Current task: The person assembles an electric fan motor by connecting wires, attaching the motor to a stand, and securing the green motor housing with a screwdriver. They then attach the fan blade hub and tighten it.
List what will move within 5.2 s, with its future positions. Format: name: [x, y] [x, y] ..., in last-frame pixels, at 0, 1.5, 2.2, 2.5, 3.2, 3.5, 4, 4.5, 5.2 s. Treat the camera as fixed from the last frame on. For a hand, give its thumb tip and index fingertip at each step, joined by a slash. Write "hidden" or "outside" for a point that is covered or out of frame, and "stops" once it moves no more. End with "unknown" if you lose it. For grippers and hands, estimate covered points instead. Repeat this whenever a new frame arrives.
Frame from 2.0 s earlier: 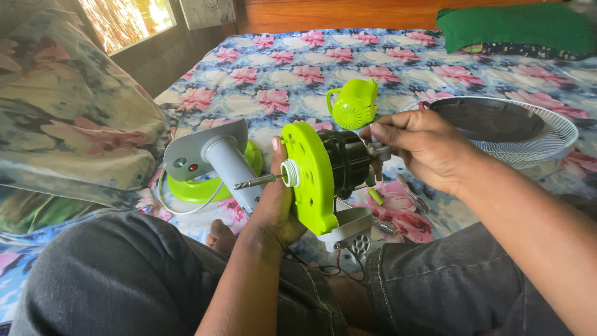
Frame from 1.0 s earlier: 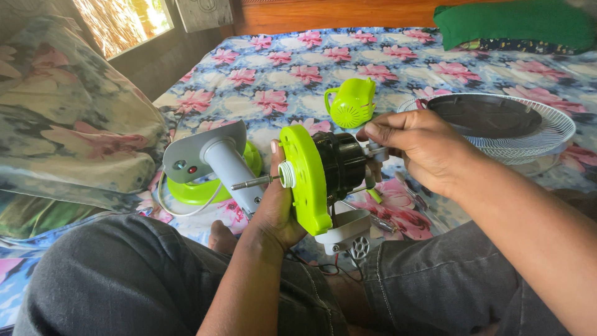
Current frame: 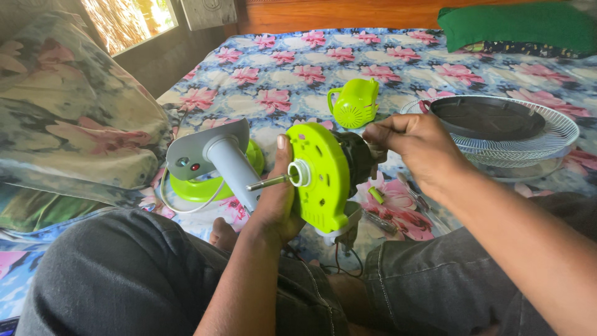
fan motor with green front plate: [328, 173] [172, 89] [306, 158] [326, 157] [299, 141] [289, 132] [283, 129] [263, 148] [254, 176]
green motor housing cover: [354, 104] [354, 104] [354, 104] [354, 104] [354, 104] [353, 85] [342, 80] [373, 81] [294, 156]
left hand: [278, 140]/[324, 144] [89, 115]/[158, 71] [254, 136]/[308, 135] [281, 158]/[304, 158] [270, 130]/[299, 131] [262, 129]/[289, 126] [255, 125]/[279, 126] [231, 145]/[263, 140] [237, 143]/[277, 143]
right hand: [369, 133]/[365, 139] [357, 196]/[349, 195] [362, 143]/[335, 139] [365, 145]/[353, 155] [384, 98]/[375, 116] [369, 84]/[382, 104] [340, 96]/[346, 65] [423, 84]/[380, 99] [355, 121]/[325, 130]

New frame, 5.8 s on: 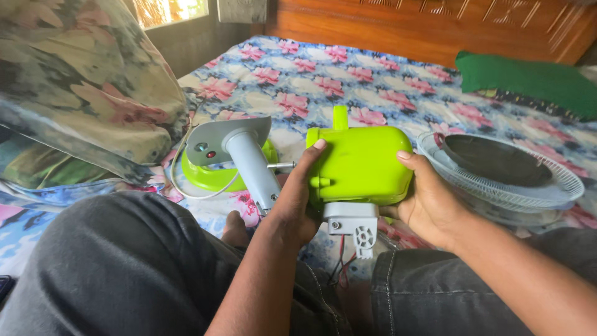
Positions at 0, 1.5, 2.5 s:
fan motor with green front plate: [317, 173] [300, 151] [227, 82]
green motor housing cover: [366, 164] [341, 141] [243, 54]
left hand: [322, 145]/[341, 154] [300, 142]/[299, 143] [187, 42]/[209, 33]
right hand: [402, 153]/[377, 153] [398, 199]/[394, 200] [377, 253]/[371, 241]

